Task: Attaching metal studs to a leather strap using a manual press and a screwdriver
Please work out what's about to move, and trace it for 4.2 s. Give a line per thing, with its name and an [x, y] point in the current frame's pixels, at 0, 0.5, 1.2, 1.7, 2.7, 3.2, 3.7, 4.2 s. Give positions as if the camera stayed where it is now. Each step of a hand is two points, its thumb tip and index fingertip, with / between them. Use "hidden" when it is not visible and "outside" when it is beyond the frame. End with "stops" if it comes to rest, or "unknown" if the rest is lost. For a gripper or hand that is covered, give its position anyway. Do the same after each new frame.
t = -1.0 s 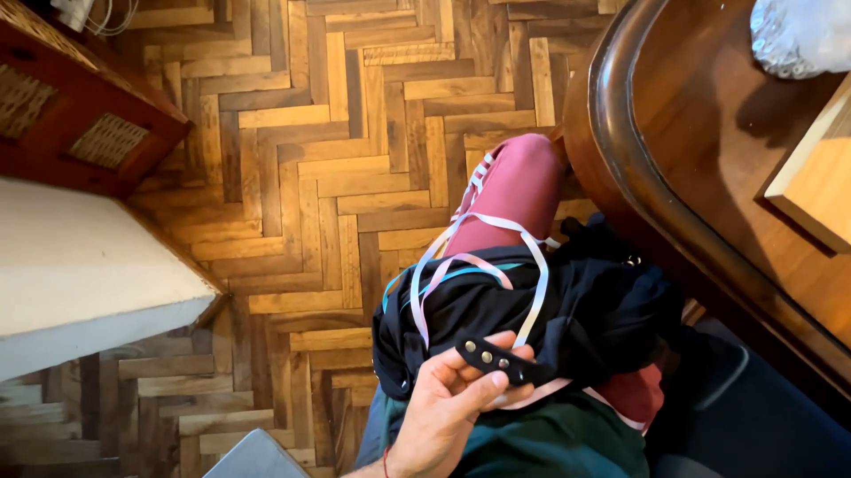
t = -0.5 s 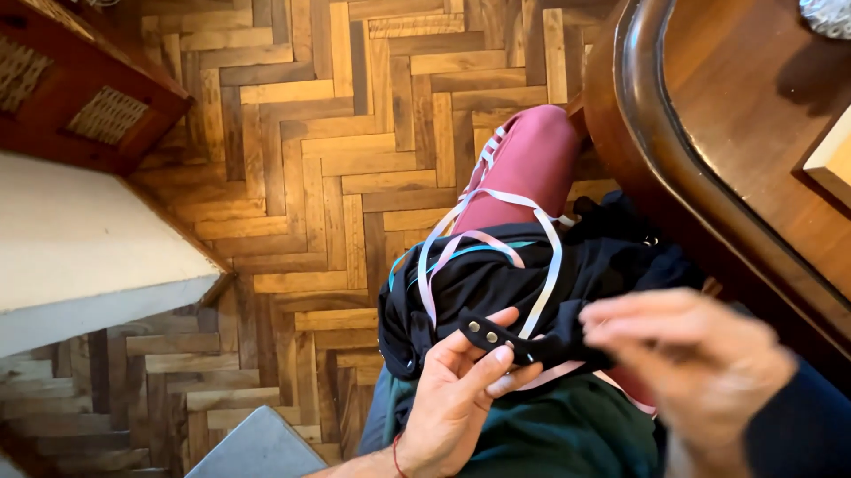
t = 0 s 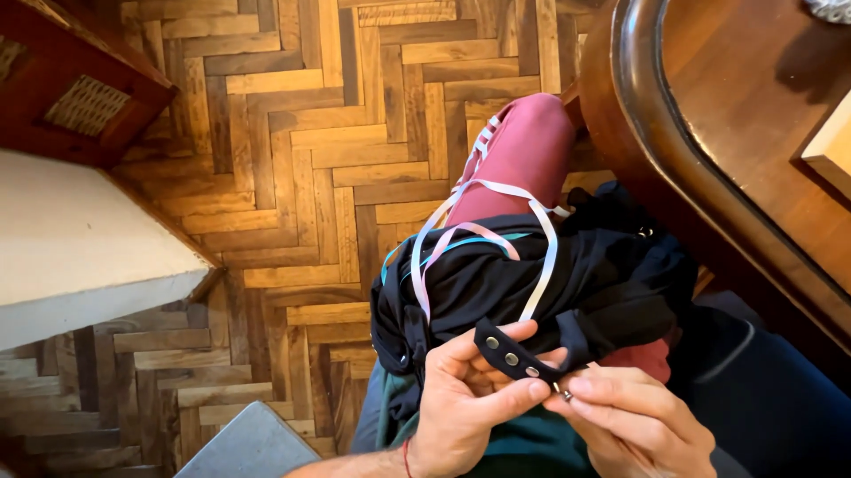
black leather strap with snaps: [529, 368] [536, 389] [534, 390] [536, 402] [530, 407] [528, 365] [526, 345] [621, 307]
small metal stud: [565, 394] [572, 408] [570, 412] [564, 425] [552, 395] [546, 382] hidden hidden
left hand: [545, 393]/[533, 330] [558, 406]/[539, 341] [556, 408]/[535, 339] [553, 419]/[523, 346] [549, 413]/[523, 348] [540, 382]/[520, 309] [499, 318]/[522, 292] [666, 261]/[607, 265]
right hand: [539, 408]/[570, 397] [561, 424]/[586, 416] [559, 428]/[585, 426] [570, 449]/[601, 434] [561, 420]/[618, 422] [547, 396]/[592, 361] [546, 372]/[531, 349] [615, 341]/[607, 345]

